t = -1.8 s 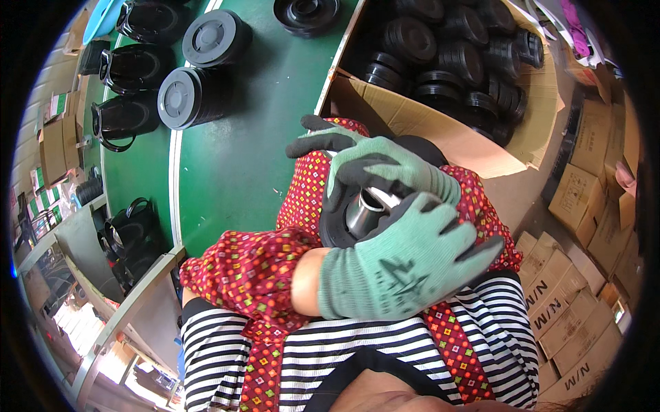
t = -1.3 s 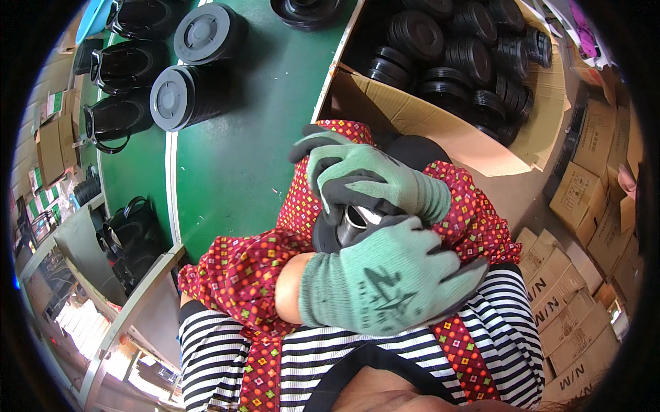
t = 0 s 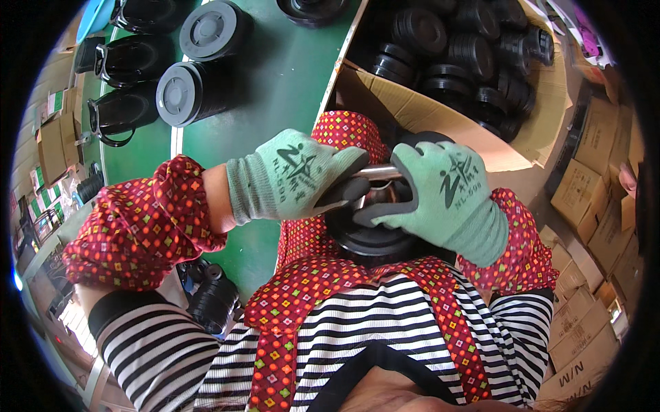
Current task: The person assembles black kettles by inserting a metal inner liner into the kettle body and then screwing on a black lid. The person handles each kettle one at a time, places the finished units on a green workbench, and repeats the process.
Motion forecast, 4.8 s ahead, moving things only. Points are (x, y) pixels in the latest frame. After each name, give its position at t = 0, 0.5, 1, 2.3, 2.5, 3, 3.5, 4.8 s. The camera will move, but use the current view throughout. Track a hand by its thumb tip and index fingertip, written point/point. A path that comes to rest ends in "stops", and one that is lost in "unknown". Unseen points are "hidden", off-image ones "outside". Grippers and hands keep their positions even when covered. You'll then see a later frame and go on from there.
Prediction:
black kettle: (373, 227) (397, 188) (380, 128) (117, 135) stops
metal T-handle wrench: (375, 175) (266, 129) (262, 150) stops
black kettle: (136, 237) (136, 237) (136, 237) (136, 216) (133, 217) (189, 251) (284, 257) (226, 230)
short stack of round black lids: (311, 7) (311, 7) (311, 7) (311, 7) (311, 7) (311, 7) (311, 7) (292, 68)
left hand: (348, 196)/(348, 167) (261, 156)/(254, 148) (313, 239)/(275, 188) (148, 206)/(133, 220) (148, 211)/(139, 219) (247, 253)/(228, 252) (271, 199)/(280, 155) (200, 235)/(203, 202)
right hand: (373, 219)/(402, 166) (389, 243)/(404, 185) (435, 117)/(406, 103) (304, 173)/(289, 154) (287, 175)/(275, 146) (214, 212)/(224, 170) (340, 263)/(285, 177) (301, 84)/(274, 42)

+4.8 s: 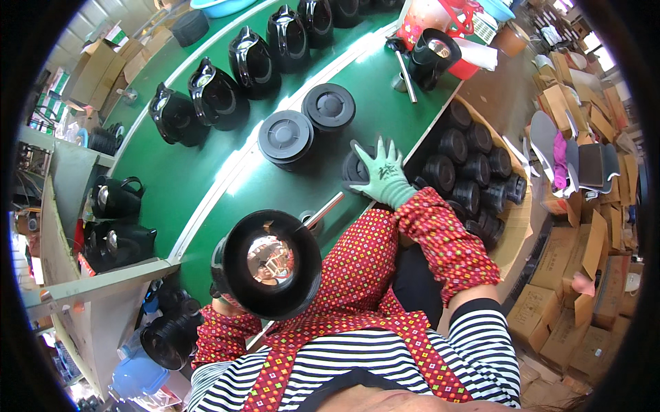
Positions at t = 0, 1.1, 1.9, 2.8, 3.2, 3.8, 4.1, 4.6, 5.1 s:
black kettle: (266, 265) (375, 372) (424, 365) (409, 376) (423, 367) outside outside (420, 349) (401, 329)
short stack of round black lids: (360, 170) (372, 180) stops
round black lid: (359, 166) (423, 337) (449, 295) (437, 328) (430, 288) (410, 375) (441, 363) (436, 289) (406, 251)
left hand: (237, 256)/(253, 230) (325, 265)/(346, 247) (332, 282)/(323, 252) (323, 292)/(321, 255) (342, 290)/(349, 252) (362, 309)/(379, 268) (379, 328)/(403, 293) (344, 282)/(355, 243) (343, 322)/(360, 293)
right hand: (353, 185)/(354, 143) (400, 367)/(436, 317) (445, 288)/(438, 246) (424, 349)/(453, 278) (435, 262)/(419, 243) (393, 397)/(398, 389) (407, 391)/(413, 394) (448, 284)/(443, 247) (420, 247)/(403, 224)

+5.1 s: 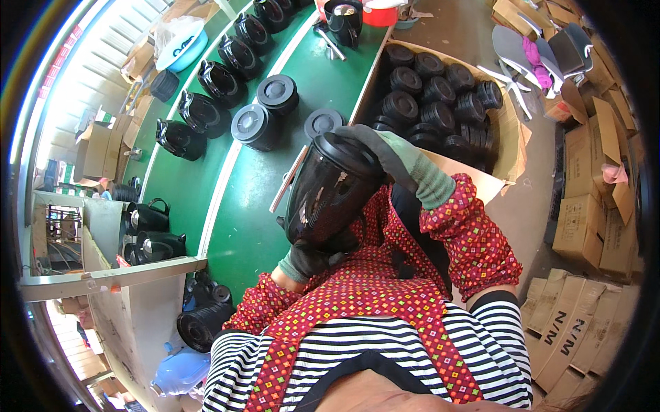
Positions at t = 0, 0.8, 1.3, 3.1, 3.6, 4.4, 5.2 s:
black kettle: (328, 194) (314, 213) (313, 241) (339, 208) (340, 208) (334, 217) (325, 202)
round black lid: (348, 154) (359, 182) (375, 229) (402, 199) (401, 204) (385, 212) hidden
left hand: (343, 257)/(344, 220) (293, 219)/(285, 202) (284, 241)/(270, 219) (309, 217)/(311, 187) (320, 214)/(321, 186) (347, 212)/(360, 185) (305, 202)/(303, 145)
right hand: (356, 145)/(335, 134) (339, 188)/(335, 155) (462, 138)/(426, 102) (398, 188)/(370, 150) (405, 226)/(387, 145) (387, 273)/(355, 220) (355, 227)/(328, 177)

